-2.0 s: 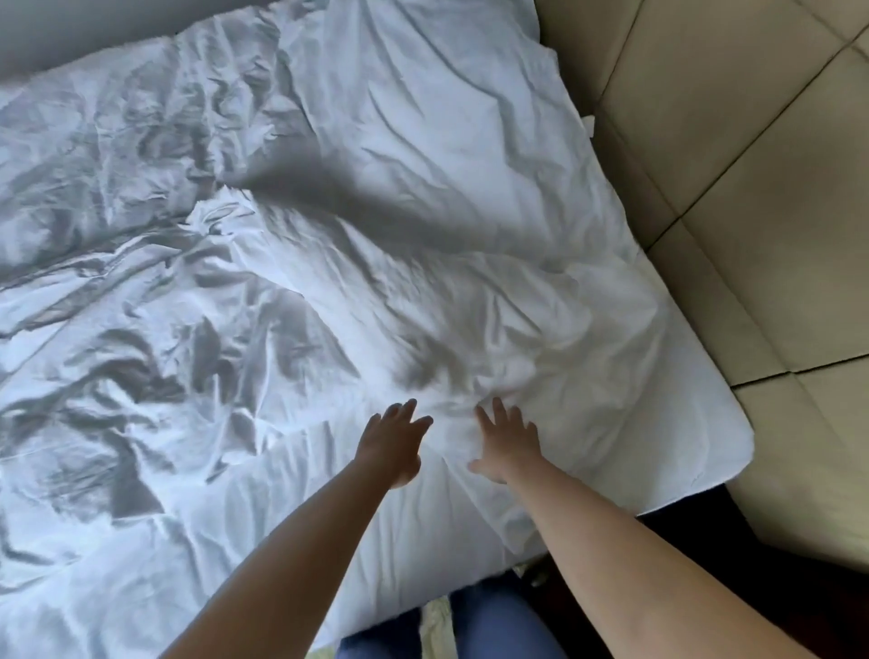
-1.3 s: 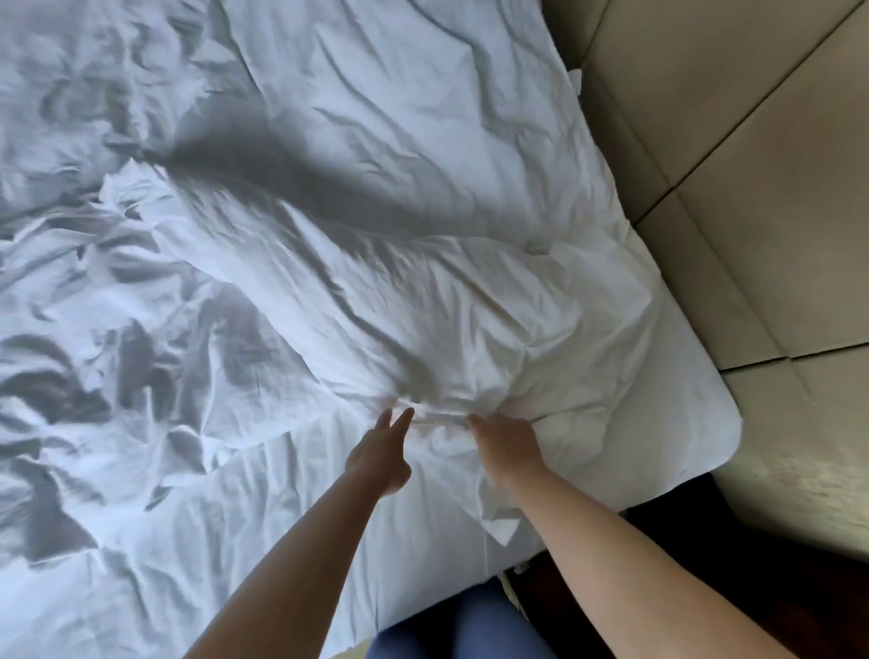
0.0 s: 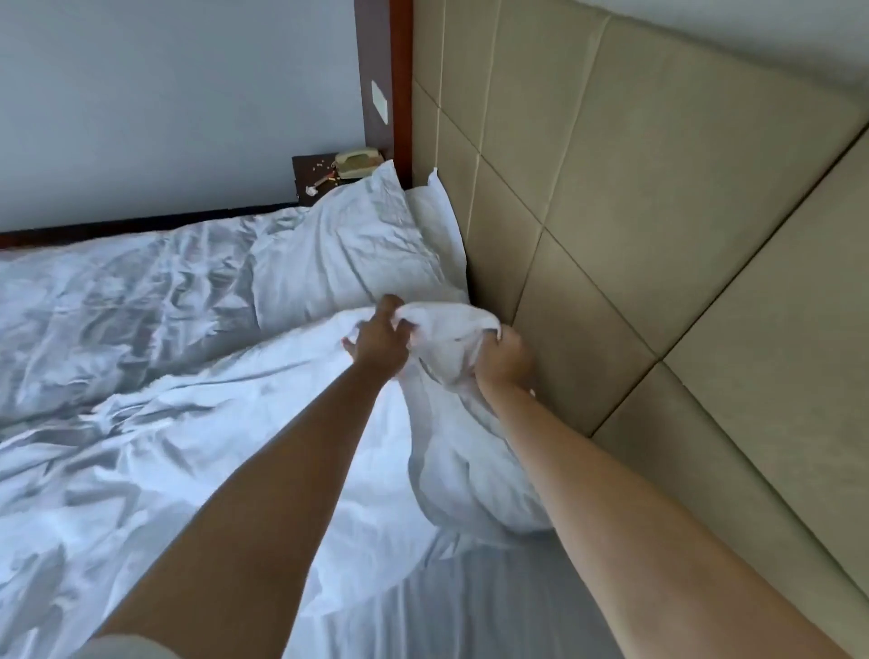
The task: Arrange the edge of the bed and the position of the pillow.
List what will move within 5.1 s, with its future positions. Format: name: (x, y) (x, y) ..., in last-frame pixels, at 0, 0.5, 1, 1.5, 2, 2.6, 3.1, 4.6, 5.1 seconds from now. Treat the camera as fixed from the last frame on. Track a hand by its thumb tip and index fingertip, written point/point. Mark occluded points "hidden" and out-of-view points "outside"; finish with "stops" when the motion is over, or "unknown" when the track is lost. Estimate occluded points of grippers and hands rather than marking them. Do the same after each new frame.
white duvet: (217, 394) (250, 378) (283, 369) (300, 368) (321, 362) (318, 373) (313, 385) (280, 389) (153, 387)
left hand: (408, 318)/(404, 311) (391, 409)/(401, 381) (424, 410)/(435, 379) (450, 431)/(464, 412) (471, 441)/(479, 414) (460, 487)/(472, 442) (472, 523)/(484, 480) (437, 460)/(455, 409) (382, 507)/(400, 451)
right hand: (493, 329)/(486, 335) (443, 414)/(461, 391) (565, 367)/(566, 376) (527, 428)/(539, 417) (554, 393)/(551, 395) (532, 452)/(543, 474) (523, 454)/(557, 458) (527, 419)/(547, 400) (452, 472)/(472, 445)

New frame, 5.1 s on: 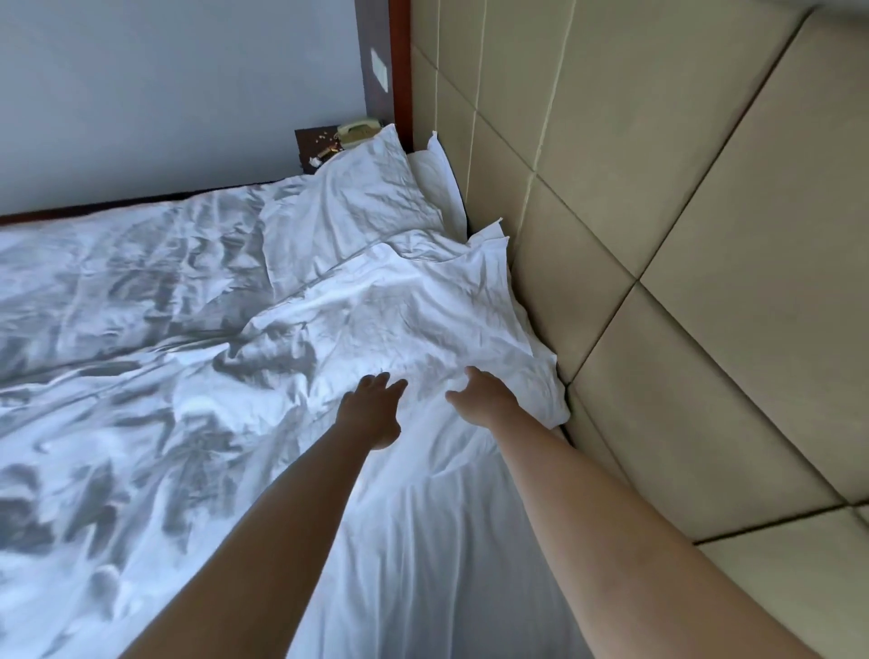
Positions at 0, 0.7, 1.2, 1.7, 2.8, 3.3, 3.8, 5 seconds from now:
white duvet: (204, 353) (204, 353) (204, 353) (204, 353) (204, 353) (204, 353) (204, 353) outside
left hand: (387, 417)/(402, 372) (134, 572)/(161, 501) outside outside unknown
right hand: (449, 388)/(468, 369) (201, 552)/(236, 492) outside/(3, 574) outside outside outside outside outside

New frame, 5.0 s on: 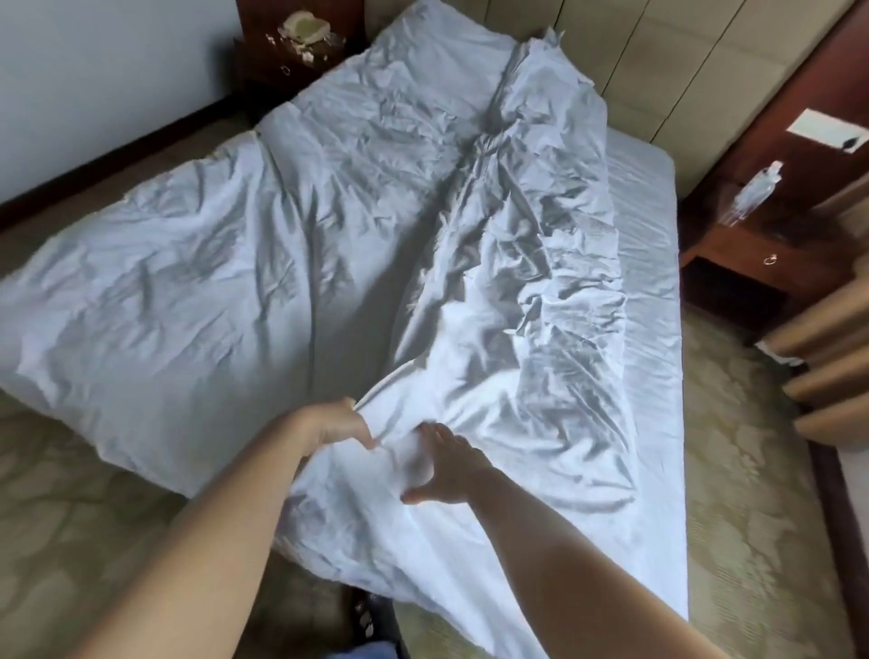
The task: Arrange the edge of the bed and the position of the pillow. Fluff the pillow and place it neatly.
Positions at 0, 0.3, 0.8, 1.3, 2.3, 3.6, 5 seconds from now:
white duvet: (421, 245) (365, 260) (449, 218) stops
left hand: (384, 451)/(368, 428) (239, 502)/(242, 498) (231, 410)/(266, 394) (208, 309)/(234, 301) outside (218, 7)/(238, 19) (431, 39)/(439, 51)
right hand: (402, 498)/(421, 421) (361, 523)/(368, 456) (301, 455)/(315, 424) (287, 351)/(298, 326) outside (244, 41)/(263, 44) (422, 63)/(435, 72)

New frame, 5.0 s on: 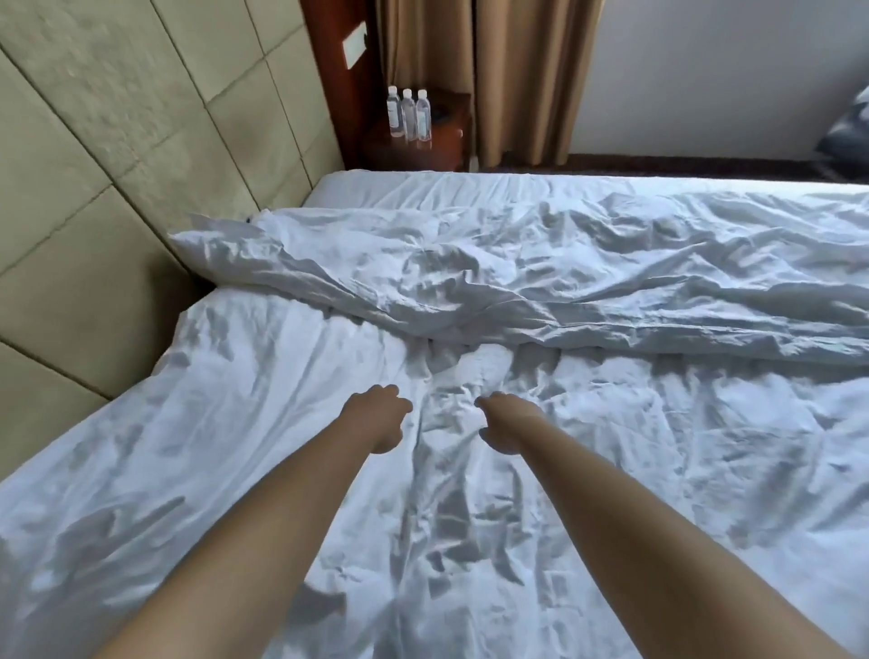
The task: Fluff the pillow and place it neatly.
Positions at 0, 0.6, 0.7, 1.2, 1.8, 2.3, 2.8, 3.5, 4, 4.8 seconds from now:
white duvet: (597, 367) (597, 367) (597, 367) (581, 364) (584, 393) (566, 383) (559, 370) (586, 323) (564, 409) (574, 413)
left hand: (396, 420)/(407, 403) (463, 325)/(477, 314) (470, 326)/(485, 303) (488, 310)/(492, 310) (458, 364)/(468, 372) (437, 344)/(457, 317) (417, 310)/(439, 302) (408, 214)/(413, 216) (397, 385)/(417, 364) (306, 367)/(326, 349)
right hand: (487, 424)/(480, 400) (539, 338)/(533, 321) (542, 329)/(537, 310) (554, 332)/(547, 324) (553, 377)/(554, 378) (540, 376)/(539, 341) (534, 340)/(530, 345) (599, 228)/(594, 236) (547, 430)/(541, 410) (410, 387)/(417, 351)

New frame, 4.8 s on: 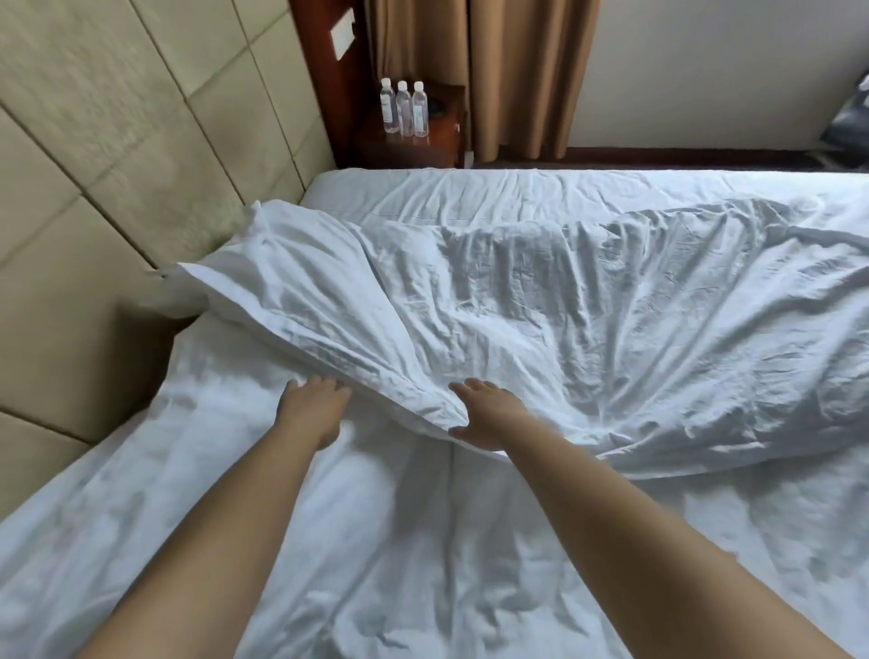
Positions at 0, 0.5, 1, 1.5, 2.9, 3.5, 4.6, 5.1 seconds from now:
white duvet: (597, 421) (597, 421) (415, 335) (423, 342) (450, 401) (456, 408) (613, 442) (613, 442)
left hand: (326, 409)/(345, 384) (240, 326)/(267, 292) (239, 302)/(257, 281) (150, 249)/(165, 237) (182, 360)/(190, 338) (155, 363)/(177, 360) (171, 499)/(195, 447) outside/(208, 643)
right hand: (448, 426)/(451, 381) (301, 367)/(309, 325) (318, 307)/(314, 300) (305, 275)/(301, 262) (280, 352)/(279, 342) (256, 411)/(265, 402) (248, 528)/(255, 464) outside/(317, 626)

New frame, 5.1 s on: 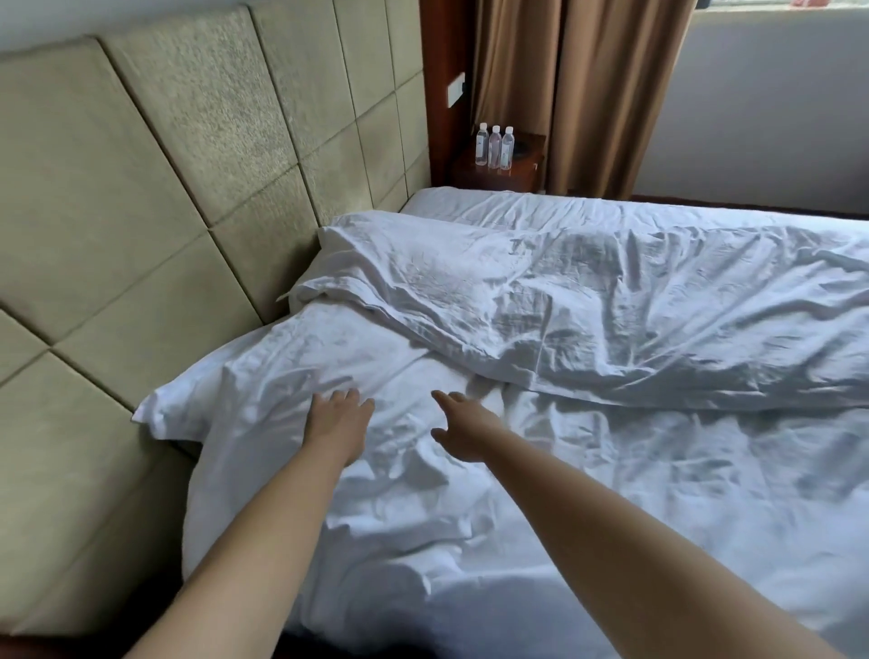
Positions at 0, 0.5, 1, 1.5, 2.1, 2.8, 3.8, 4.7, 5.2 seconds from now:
white duvet: (665, 408) (665, 408) (502, 391) (472, 388) (521, 413) (656, 462) (792, 536) (858, 556) (759, 440)
left hand: (350, 422)/(368, 393) (305, 490)/(310, 464) (277, 408)/(223, 385) (297, 448)/(282, 448) (306, 503)/(308, 498) (378, 546)/(379, 462) (480, 535)/(456, 470) (480, 415)/(462, 364) (480, 362)/(458, 365)
right hand: (433, 427)/(434, 390) (402, 491)/(401, 447) (335, 472)/(337, 440) (340, 467)/(351, 441) (335, 548)/(366, 503) (433, 427)/(444, 413) (549, 493)/(534, 484) (536, 513)/(522, 494) (516, 384)/(515, 395)

